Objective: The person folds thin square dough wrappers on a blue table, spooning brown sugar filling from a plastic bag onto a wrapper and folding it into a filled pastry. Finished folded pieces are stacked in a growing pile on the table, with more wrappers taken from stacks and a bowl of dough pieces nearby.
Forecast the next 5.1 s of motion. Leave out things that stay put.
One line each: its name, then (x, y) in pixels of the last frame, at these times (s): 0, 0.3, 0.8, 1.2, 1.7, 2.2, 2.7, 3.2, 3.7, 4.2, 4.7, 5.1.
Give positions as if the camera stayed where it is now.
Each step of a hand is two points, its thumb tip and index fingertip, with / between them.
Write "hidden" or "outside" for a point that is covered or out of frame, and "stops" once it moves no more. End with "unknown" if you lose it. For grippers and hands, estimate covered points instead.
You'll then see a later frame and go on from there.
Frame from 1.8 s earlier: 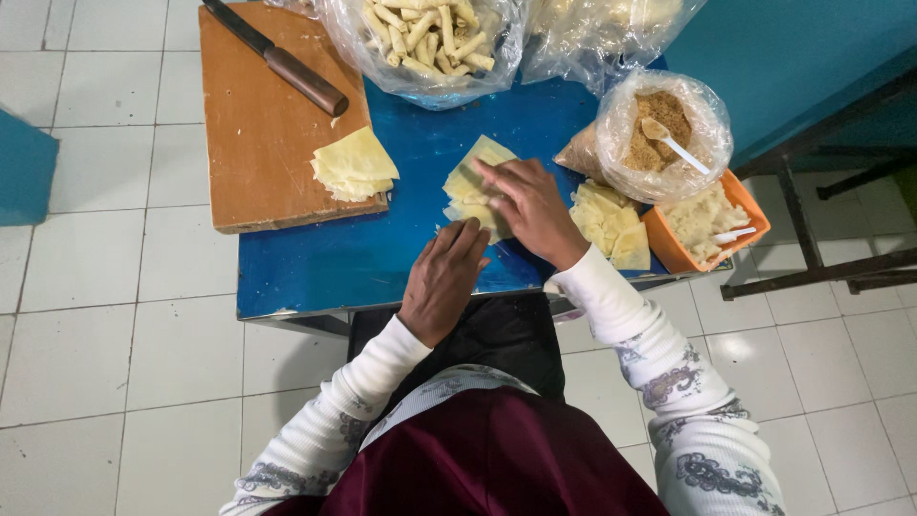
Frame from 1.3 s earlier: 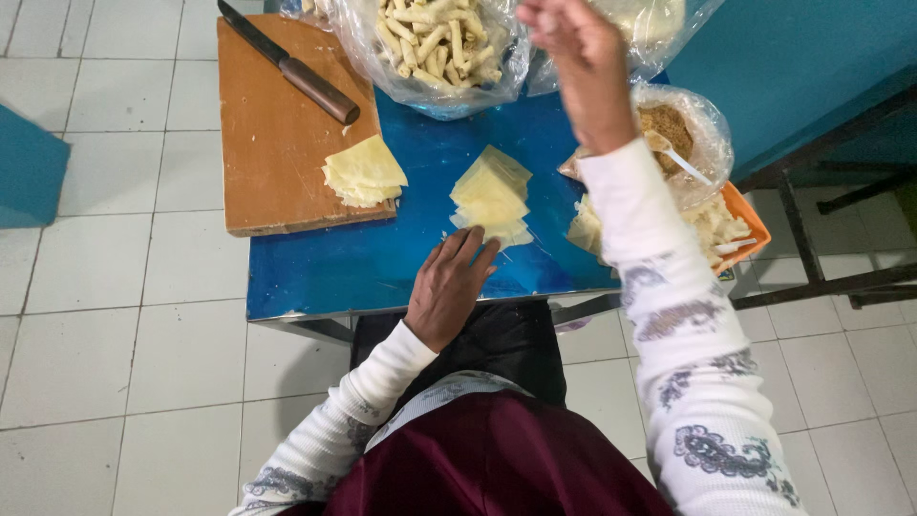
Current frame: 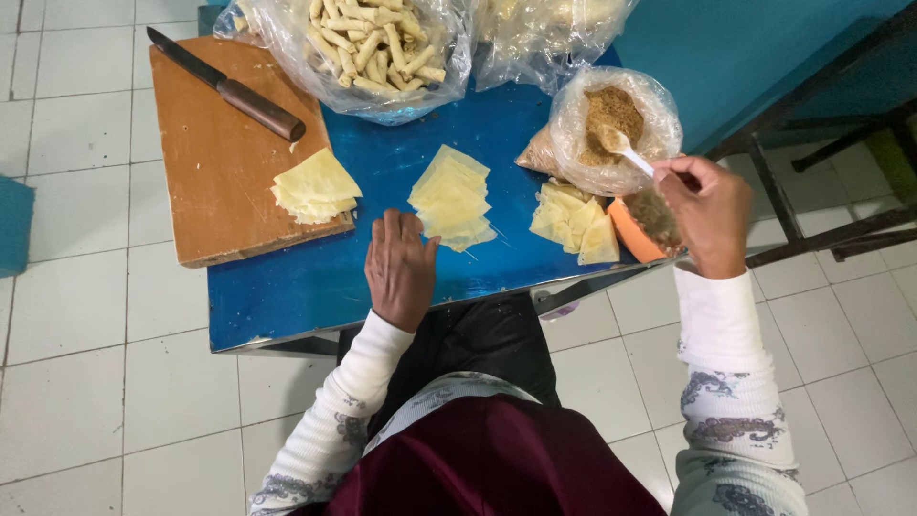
white plastic spoon: (630, 153) (573, 182) (482, 232) (489, 234) (617, 135) stops
left hand: (437, 241)/(418, 233) (435, 240)/(421, 229) (432, 237)/(422, 230) (432, 235)/(424, 228) (427, 231)/(422, 228) (425, 234)/(430, 224) (434, 234)/(428, 222) (422, 237)/(411, 224) (416, 227)/(415, 213) (434, 231)/(430, 221) (435, 221)/(436, 226) (455, 230)/(441, 224)
right hand: (659, 173)/(658, 161) (607, 199)/(599, 189) (517, 238)/(514, 230) (529, 249)/(518, 237) (642, 161)/(643, 155) (492, 240)/(500, 229) (488, 235)/(487, 219) (489, 243)/(478, 222) (492, 241)/(465, 214) (496, 242)/(467, 208) (490, 241)/(475, 215) (484, 248)/(473, 234)

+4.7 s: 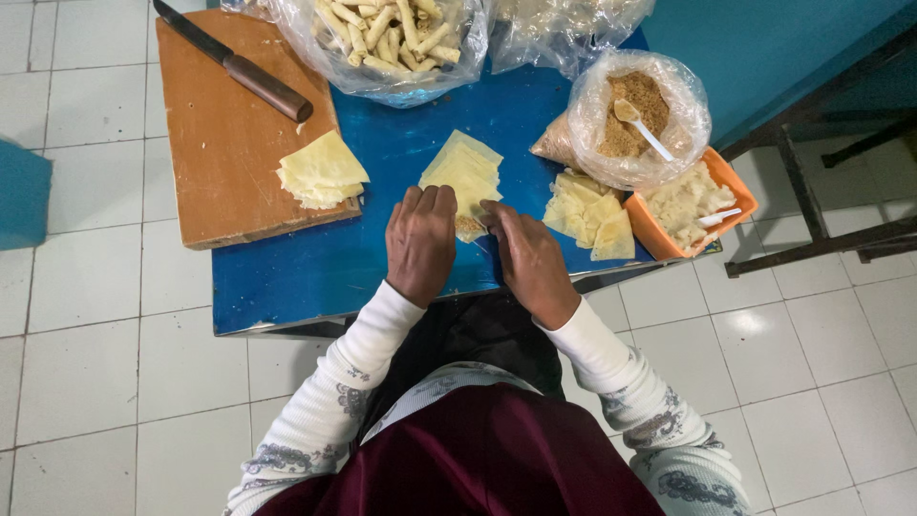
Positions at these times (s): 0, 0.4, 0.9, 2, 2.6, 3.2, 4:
dough wrapper roll: (468, 224) (469, 227) (472, 227) (469, 221) (467, 220) (470, 218) (470, 186)
left hand: (444, 209)/(445, 213) (465, 218)/(451, 212) (471, 249)/(467, 220) (461, 211)/(459, 213) (465, 232)/(461, 214) (468, 216)/(463, 209) (469, 246)/(469, 213)
right hand: (500, 232)/(486, 204) (494, 238)/(483, 223) (497, 225)/(493, 215) (480, 223)/(482, 214) (477, 213)/(481, 206) (478, 214)/(478, 204) (505, 185)/(466, 148)

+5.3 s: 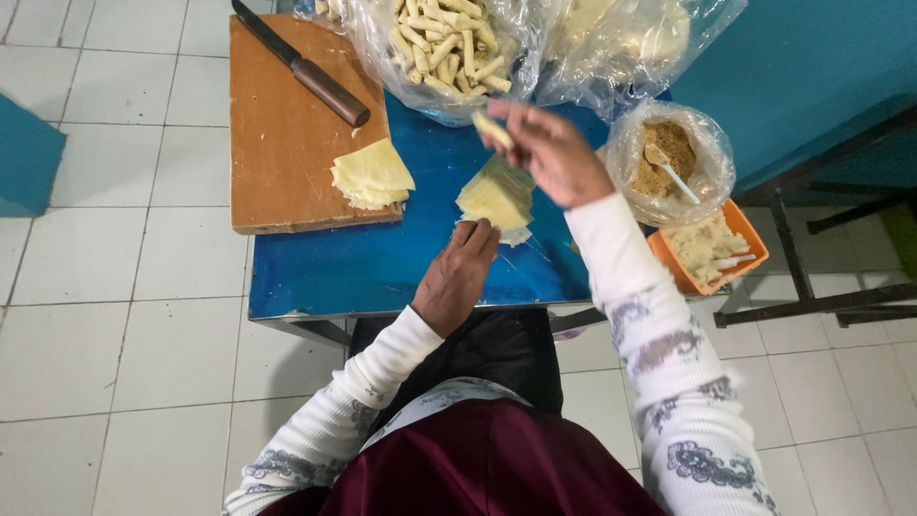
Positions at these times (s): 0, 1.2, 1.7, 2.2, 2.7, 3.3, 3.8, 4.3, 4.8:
white plastic spoon: (669, 171) (665, 192) (676, 188) (508, 225) (507, 230) (689, 172) stops
left hand: (487, 259)/(495, 230) (470, 240)/(452, 222) (462, 229)/(455, 227) (465, 229)/(461, 218) (468, 222)/(462, 204) (481, 236)/(475, 208) (486, 252)/(490, 215) (488, 254)/(490, 222) (479, 215)/(484, 214)
right hand: (504, 107)/(478, 90) (692, 209)/(691, 207) (710, 214)/(703, 203) (544, 238)/(540, 234) (550, 242)/(545, 235) (695, 198)/(698, 179) (523, 234)/(530, 229) (513, 245)/(507, 232) (505, 219)/(506, 210)

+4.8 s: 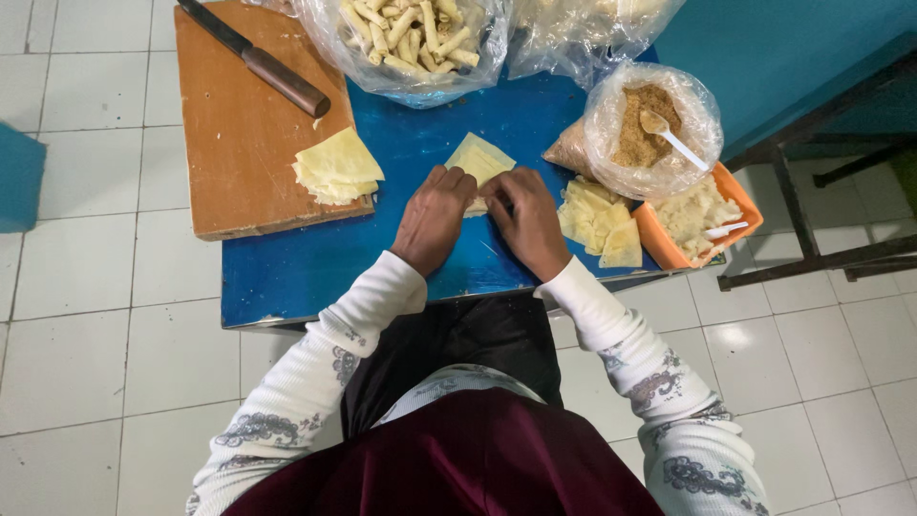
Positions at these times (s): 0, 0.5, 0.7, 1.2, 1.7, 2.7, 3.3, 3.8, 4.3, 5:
white plastic spoon: (671, 138) (671, 138) (671, 138) (671, 138) (671, 138) (671, 140) (646, 162) (672, 154) (570, 168) (500, 199)
dough wrapper roll: (479, 204) (475, 211) (475, 211) (475, 202) (473, 174) hidden hidden hidden hidden hidden
left hand: (462, 199)/(467, 196) (475, 203)/(468, 196) (472, 205)/(469, 194) (458, 197)/(459, 190) (474, 237)/(474, 204) (468, 239)/(474, 209) (465, 235)/(471, 205) (461, 225)/(458, 205) (455, 211)/(438, 201) (449, 197)/(445, 198)
right hand: (490, 200)/(490, 190) (479, 214)/(485, 204) (480, 206)/(485, 199) (492, 213)/(482, 196) (498, 173)/(470, 141) (697, 142)/(699, 133) (665, 168)/(664, 169) (695, 167)/(696, 156) (601, 182)/(593, 170) (533, 207)/(522, 199)

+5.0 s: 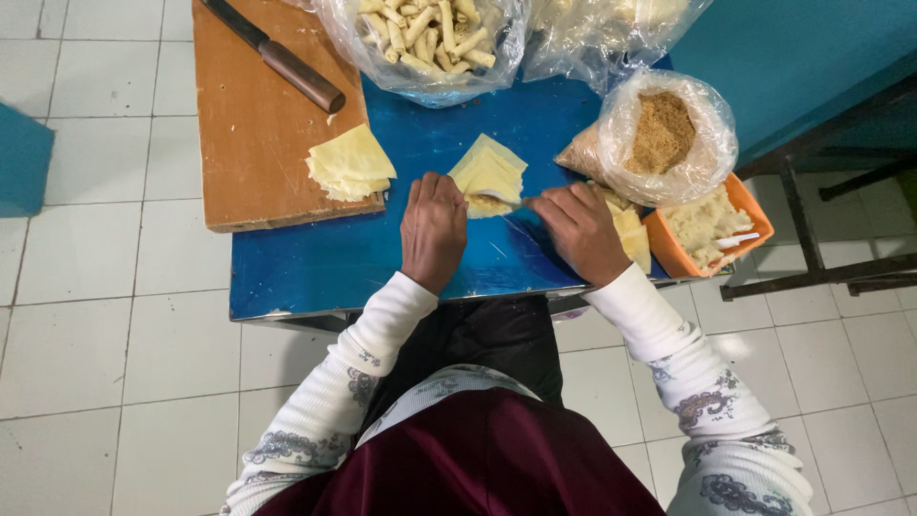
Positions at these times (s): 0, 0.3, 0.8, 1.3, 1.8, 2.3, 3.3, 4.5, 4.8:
white plastic spoon: (509, 201) (515, 203) (680, 131) (683, 138) stops
dough wrapper roll: (486, 196) (489, 197) (492, 195) (492, 195) (491, 196) (488, 199) (484, 198) (487, 185) (480, 169)
left hand: (458, 198)/(453, 198) (461, 194)/(456, 196) (474, 203)/(467, 189) (480, 225)/(477, 195) (483, 226)/(481, 194) (484, 226)/(479, 193) (481, 207)/(477, 192) (479, 186)/(474, 177) (459, 215)/(472, 193)
right hand: (541, 210)/(530, 201) (552, 217)/(538, 205) (665, 170)/(660, 142) (524, 201)/(528, 196) (517, 199)/(526, 193) (506, 211)/(502, 200) (492, 202)/(496, 189) (502, 197)/(493, 177) (509, 179)/(484, 147)

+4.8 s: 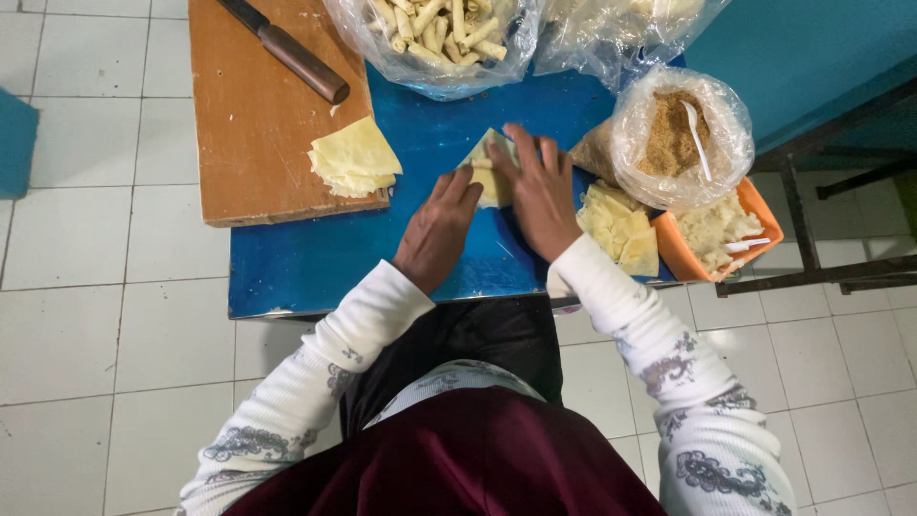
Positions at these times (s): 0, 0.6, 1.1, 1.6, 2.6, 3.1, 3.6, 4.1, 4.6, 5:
white plastic spoon: (696, 138) (696, 138) (691, 126) (685, 135) (681, 174) (690, 163) (679, 157) (685, 160) (511, 216) (500, 227)
dough wrapper roll: (484, 163) (490, 80) hidden hidden hidden hidden hidden hidden hidden hidden
stack of thin dough wrappers: (490, 175) (490, 175) (501, 169) (503, 204) (483, 214) stops
left hand: (462, 210)/(476, 188) (467, 206)/(478, 185) (471, 168)/(464, 153) (479, 202)/(474, 174) (461, 237)/(447, 189) (453, 234)/(442, 189) (453, 238)/(435, 188) (452, 240)/(436, 190) (452, 235)/(437, 192) (448, 225)/(450, 227)
right hand: (514, 174)/(489, 141) (487, 37)/(478, 42) (699, 128)/(692, 117) (699, 157)/(706, 158) (710, 185)/(705, 180) (725, 180)/(712, 175) (716, 179)/(703, 167) (723, 175)/(712, 167) (553, 221)/(541, 221) (536, 230)/(529, 222)

